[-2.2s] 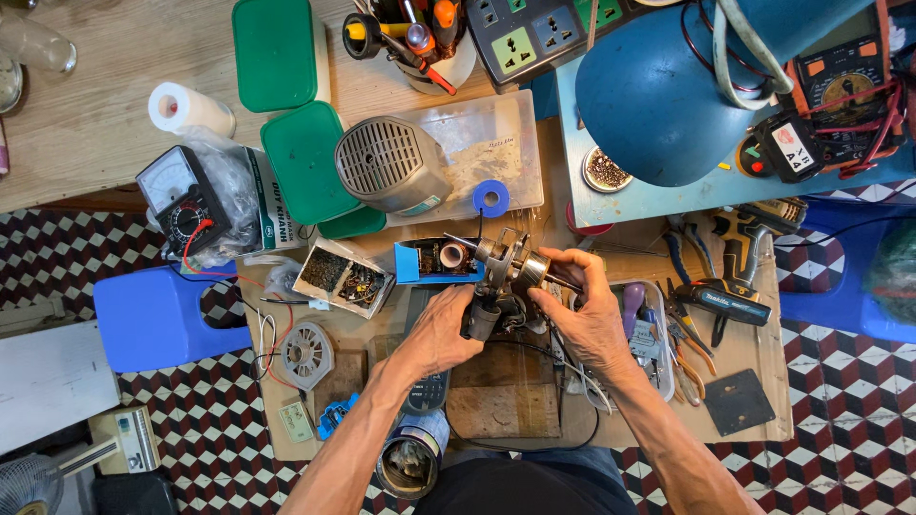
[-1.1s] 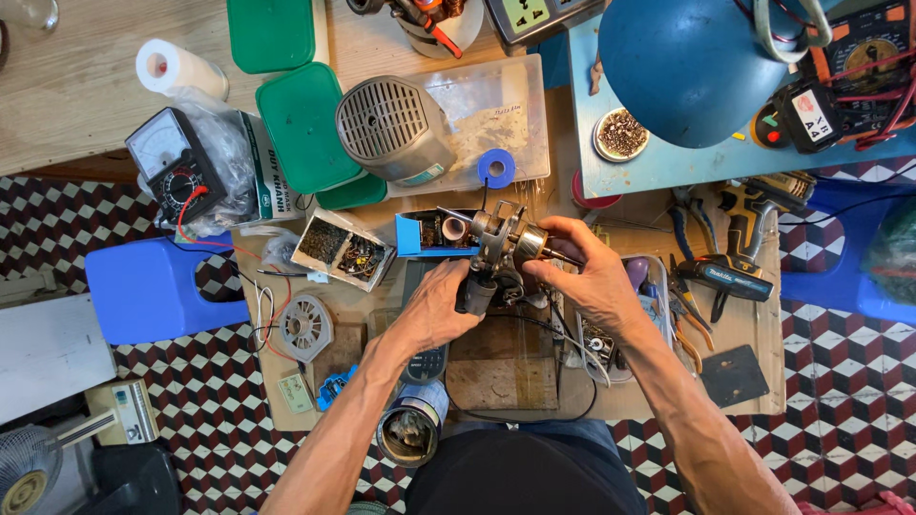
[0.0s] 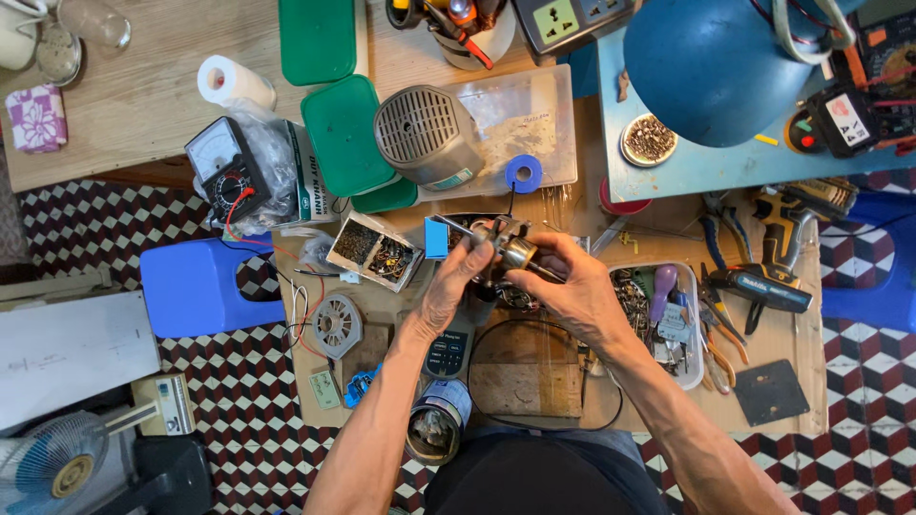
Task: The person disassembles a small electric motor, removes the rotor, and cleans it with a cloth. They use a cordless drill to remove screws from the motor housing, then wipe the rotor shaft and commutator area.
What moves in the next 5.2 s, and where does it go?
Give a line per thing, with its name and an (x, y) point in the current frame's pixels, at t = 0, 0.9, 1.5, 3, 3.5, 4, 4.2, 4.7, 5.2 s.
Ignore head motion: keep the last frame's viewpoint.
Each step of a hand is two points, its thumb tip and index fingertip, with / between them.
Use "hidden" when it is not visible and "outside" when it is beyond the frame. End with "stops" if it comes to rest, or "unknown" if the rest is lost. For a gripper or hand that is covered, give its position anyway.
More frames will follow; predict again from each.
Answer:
metal rotor with shaft: (518, 253) (494, 254) (499, 250) (504, 252) (504, 252) (525, 259) (525, 257) (537, 255) (553, 253)
left hand: (484, 247)/(500, 224) (456, 226)/(489, 226) (452, 224)/(489, 228) (452, 225)/(489, 228) (451, 226)/(488, 229) (454, 225)/(492, 234) (453, 224)/(491, 231) (469, 227)/(485, 230) (495, 226)/(498, 227)
right hand: (515, 278)/(527, 242) (487, 281)/(505, 240) (495, 274)/(511, 236) (498, 276)/(516, 238) (499, 275)/(517, 237) (521, 285)/(540, 248) (521, 281)/(539, 250) (533, 278)/(546, 242) (563, 259)/(556, 248)

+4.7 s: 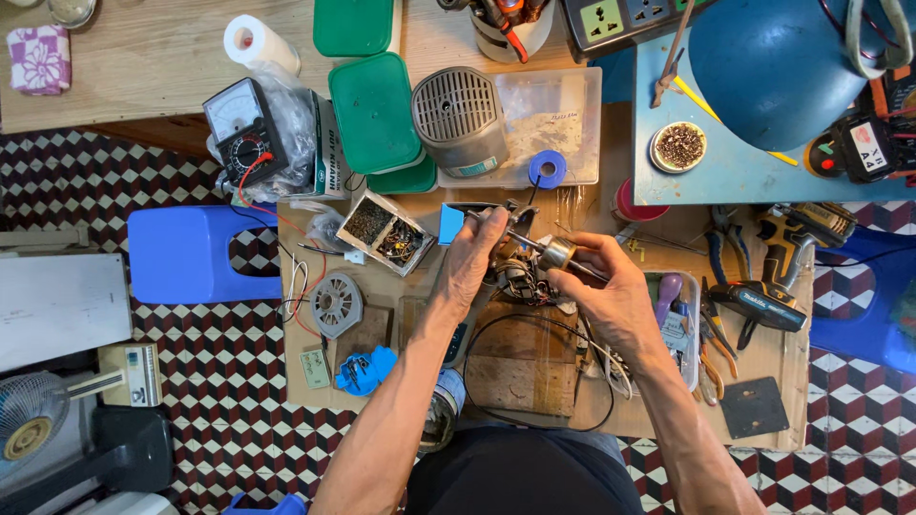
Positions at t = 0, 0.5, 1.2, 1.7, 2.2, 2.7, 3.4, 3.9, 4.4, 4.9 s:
metal rotor with shaft: (558, 253) (571, 254) (523, 239) (529, 223) (527, 221) (539, 230) (555, 238) (611, 300) (628, 346) (700, 343)
round metal motor housing: (504, 236) (511, 232) (490, 214) (493, 200) (498, 193) (494, 190) (489, 185) (494, 186) (498, 179) (481, 176)
left hand: (497, 217)/(506, 225) (524, 219)/(519, 223) (469, 175)/(489, 184) (461, 172)/(471, 168) (477, 188)/(472, 168) (472, 185)/(469, 166) (463, 180)/(465, 163) (463, 173)/(477, 184) (465, 168)/(482, 185) (608, 327)/(616, 299)
right hand: (553, 275)/(567, 241) (582, 260)/(573, 249) (508, 255)/(537, 223) (510, 234)/(543, 220) (518, 225)/(540, 230) (520, 239)/(554, 229) (538, 255)/(569, 235) (614, 308)/(619, 297) (640, 362)/(635, 342) (678, 371)/(714, 333)

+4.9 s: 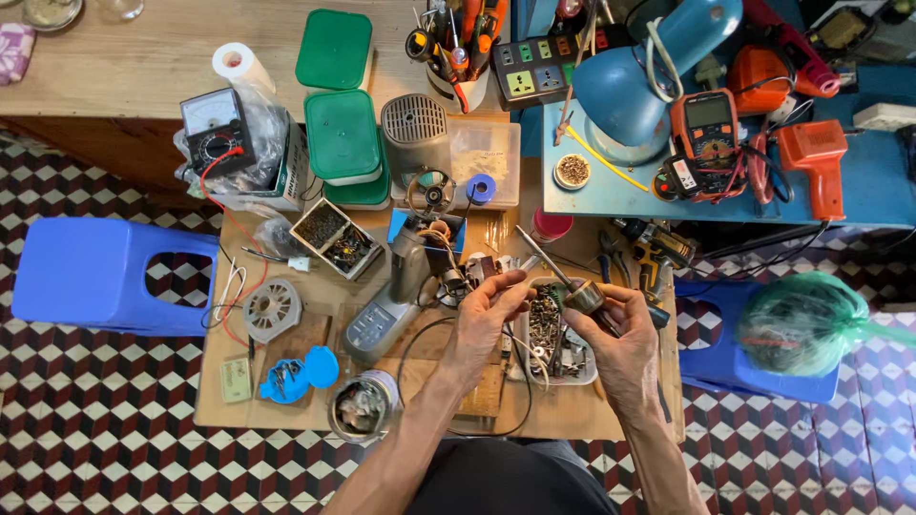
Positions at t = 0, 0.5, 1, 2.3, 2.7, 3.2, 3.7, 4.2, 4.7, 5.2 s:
metal rotor with shaft: (581, 296) (599, 270) (549, 249) (560, 303) (556, 301) (566, 306) (585, 356) (525, 375) (484, 346) (487, 325)
left hand: (520, 286)/(526, 274) (591, 279)/(587, 270) (546, 253)/(540, 244) (563, 314)/(543, 296) (552, 306)/(542, 298) (573, 318)/(554, 297) (491, 376)/(567, 348) (532, 376)/(532, 374) (486, 340)/(490, 341) (488, 323)/(492, 327)
right hand: (568, 315)/(591, 292) (603, 296)/(603, 256) (614, 281)/(614, 267) (588, 291)/(579, 297) (596, 278)/(577, 289) (587, 299)/(580, 300) (615, 337)/(606, 338) (529, 331)/(522, 335) (503, 266)/(493, 260) (521, 263)/(525, 267)

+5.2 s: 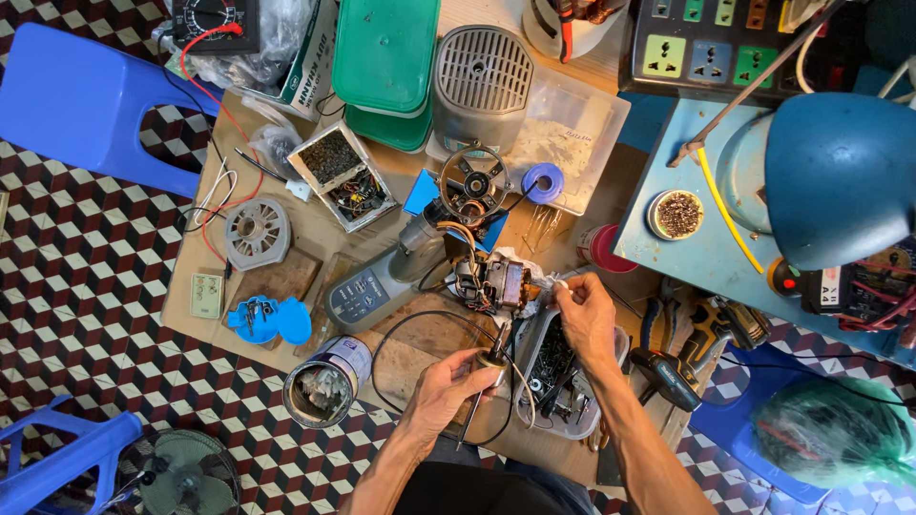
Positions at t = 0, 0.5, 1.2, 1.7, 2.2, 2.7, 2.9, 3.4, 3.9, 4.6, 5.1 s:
metal rotor with shaft: (491, 365) (503, 353) (524, 355) (660, 385) (663, 358) (665, 340) (661, 329) (665, 328) (649, 322) (644, 312) (664, 296)
white cloth: (550, 288) (586, 282) (791, 322) (666, 313) (665, 310) (683, 306) (687, 296) (687, 290) (666, 306) (665, 311) (702, 286)
left hand: (492, 371)/(496, 363) (509, 356)/(509, 346) (529, 353)/(527, 334) (658, 378)/(655, 378) (645, 334)/(679, 359) (695, 371)/(676, 323) (690, 361)/(670, 307) (666, 328)/(671, 339) (666, 332)/(649, 315) (656, 337)/(669, 294) (670, 304)/(664, 277)
right hand: (560, 283)/(562, 288) (624, 294)/(627, 297) (817, 370)/(844, 366) (694, 337)/(675, 321) (702, 333)/(668, 313) (699, 333)/(673, 315) (698, 320)/(674, 302) (703, 318)/(673, 301) (684, 318)/(673, 303) (697, 312)/(677, 295) (711, 296)/(691, 273)

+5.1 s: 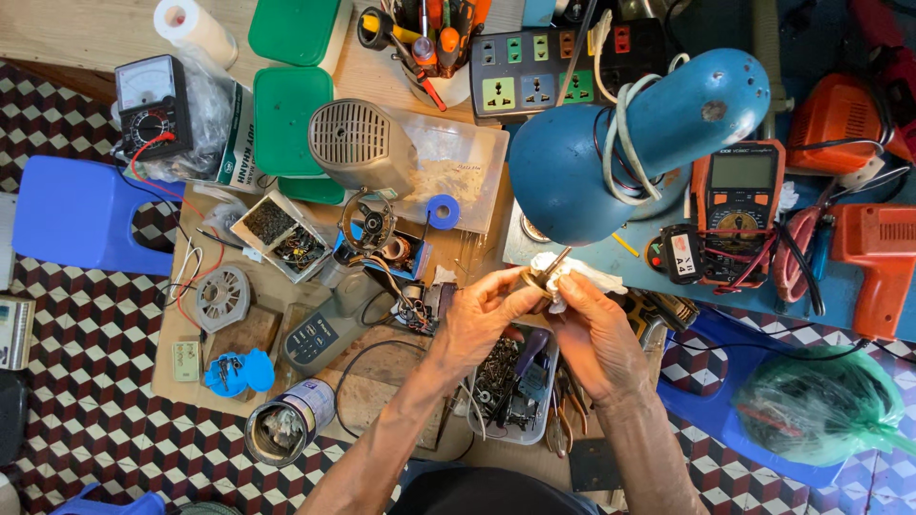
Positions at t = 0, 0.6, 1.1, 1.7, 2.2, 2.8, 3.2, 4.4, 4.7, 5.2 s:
metal rotor with shaft: (534, 289) (538, 305) (556, 370) (513, 383) (506, 413) (466, 480) (444, 484) (399, 411) (399, 386) (398, 384)
white cloth: (568, 275) (560, 271) (554, 319) (538, 355) (521, 360) (485, 431) (492, 454) (497, 397) (508, 393) (492, 384)
left hand: (531, 295)/(535, 273) (510, 284)/(544, 301) (525, 341)/(568, 365) (527, 405)/(501, 369) (485, 397)/(515, 425) (464, 514)/(460, 479) outside/(425, 490) (392, 401)/(407, 400) (391, 381)/(403, 376) (390, 380)/(405, 363)
right hand: (571, 282)/(556, 265) (570, 290)/(545, 281) (584, 347)/(562, 337) (542, 369)/(535, 357) (532, 391)/(521, 386) (504, 458)/(497, 444) (488, 460)/(484, 450) (510, 415)/(509, 409) (520, 393)/(528, 371) (498, 403)/(495, 386)

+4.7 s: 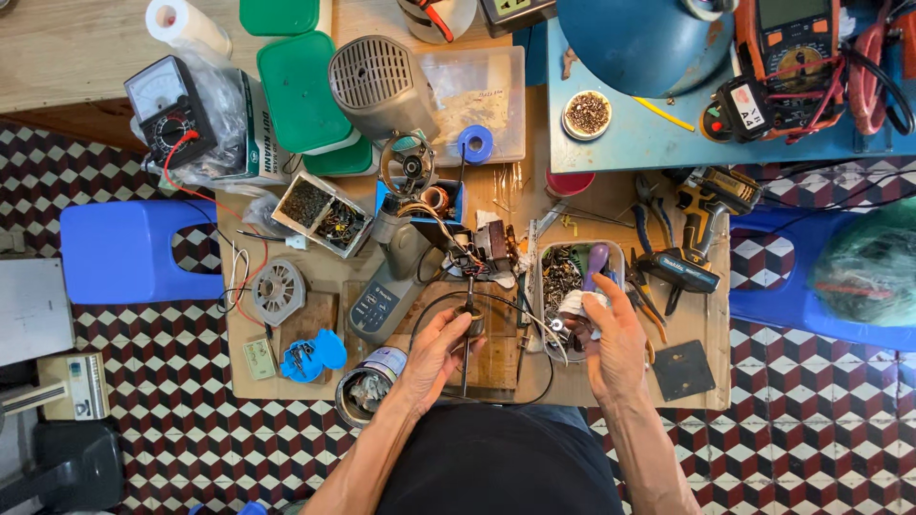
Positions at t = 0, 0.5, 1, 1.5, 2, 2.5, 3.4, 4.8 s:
metal rotor with shaft: (469, 323) (467, 323) (519, 304) (568, 262) (573, 236) (563, 225) (558, 232) (523, 223)
white cloth: (578, 305) (561, 300) (578, 280) (579, 235) (596, 196) (595, 192) (593, 279) hidden
left hand: (461, 318)/(470, 315) (459, 319)/(468, 303) (510, 300)/(518, 277) (577, 285)/(560, 241) (593, 256)/(572, 202) (582, 246)/(560, 196) (553, 225)/(556, 215) (510, 219)/(510, 212)
right hand: (592, 300)/(593, 280) (572, 315)/(563, 302) (601, 304)/(601, 301) (599, 254)/(592, 248) (607, 233)/(603, 216) (596, 222)/(590, 212) (581, 305)/(580, 292) (597, 275)/(580, 276)

